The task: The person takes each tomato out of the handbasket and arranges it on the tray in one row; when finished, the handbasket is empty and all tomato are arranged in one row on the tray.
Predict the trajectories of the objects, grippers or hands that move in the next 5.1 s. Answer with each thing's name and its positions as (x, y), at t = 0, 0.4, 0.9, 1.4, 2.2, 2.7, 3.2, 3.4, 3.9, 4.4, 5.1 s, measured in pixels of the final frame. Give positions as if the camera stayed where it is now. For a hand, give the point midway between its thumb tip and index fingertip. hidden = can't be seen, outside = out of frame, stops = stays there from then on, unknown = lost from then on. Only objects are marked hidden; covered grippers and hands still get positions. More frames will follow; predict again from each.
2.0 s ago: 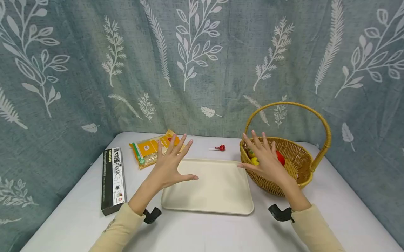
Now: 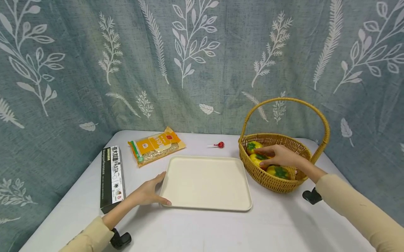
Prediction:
red and yellow tomato: (259, 161) (259, 161) (259, 161) (259, 160) (260, 153) (256, 150) (247, 152) (243, 152) (226, 156) (212, 160) (196, 168)
right hand: (260, 155) (261, 157) (261, 158) (262, 157) (266, 149) (261, 146) (252, 148) (248, 149) (232, 152) (218, 157) (201, 163)

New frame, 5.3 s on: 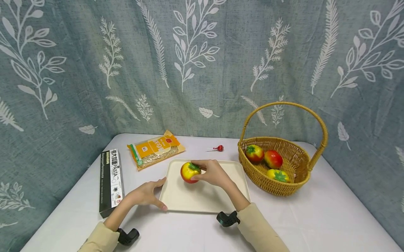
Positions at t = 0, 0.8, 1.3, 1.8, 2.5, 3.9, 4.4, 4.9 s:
red and yellow tomato: (191, 172) (179, 175) stops
right hand: (196, 168) (184, 170) (185, 170) (184, 171) (188, 169) (216, 164) (242, 162) (255, 165)

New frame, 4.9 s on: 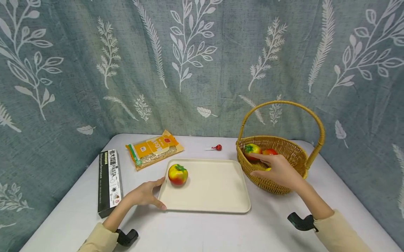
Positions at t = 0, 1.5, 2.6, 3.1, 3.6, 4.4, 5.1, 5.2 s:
red and yellow tomato: (269, 170) (276, 175) (276, 169) (271, 162) (261, 159) (236, 165) (214, 169) (212, 170)
right hand: (253, 163) (278, 170) (276, 165) (273, 158) (263, 156) (239, 160) (218, 165) (216, 165)

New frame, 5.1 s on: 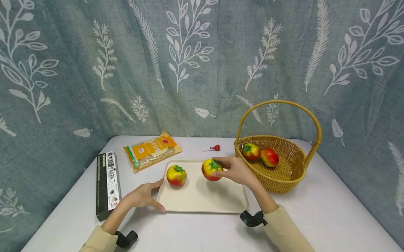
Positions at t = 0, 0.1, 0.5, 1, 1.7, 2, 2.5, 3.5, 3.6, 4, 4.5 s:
red and yellow tomato: (212, 169) (211, 170) (204, 173) (198, 176) stops
right hand: (217, 165) (215, 166) (207, 167) (202, 170) (201, 169) (202, 169) (204, 167) (222, 159) (226, 158) (236, 155) (248, 150)

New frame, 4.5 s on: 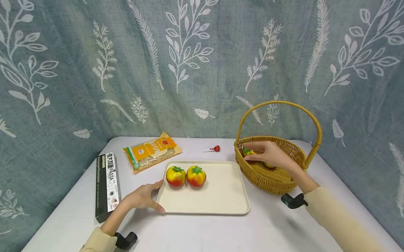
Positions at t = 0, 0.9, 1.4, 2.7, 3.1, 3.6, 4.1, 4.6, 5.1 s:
red and yellow tomato: (250, 153) (250, 153) (251, 153) (251, 152) (251, 153) (254, 148) stops
right hand: (248, 151) (251, 148) (251, 146) (251, 147) (251, 147) (254, 143) (256, 142) (258, 141) (260, 141)

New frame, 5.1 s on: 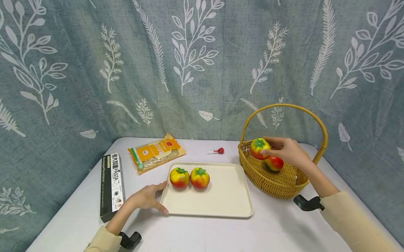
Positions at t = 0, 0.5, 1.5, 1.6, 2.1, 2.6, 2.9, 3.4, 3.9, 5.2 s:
red and yellow tomato: (261, 149) (262, 151) (239, 155) (238, 156) (232, 159) (226, 169) (222, 177) (220, 180) stops
right hand: (265, 143) (267, 147) (248, 151) (246, 152) (239, 156) (232, 165) (228, 170) (226, 174) (227, 176) (233, 174)

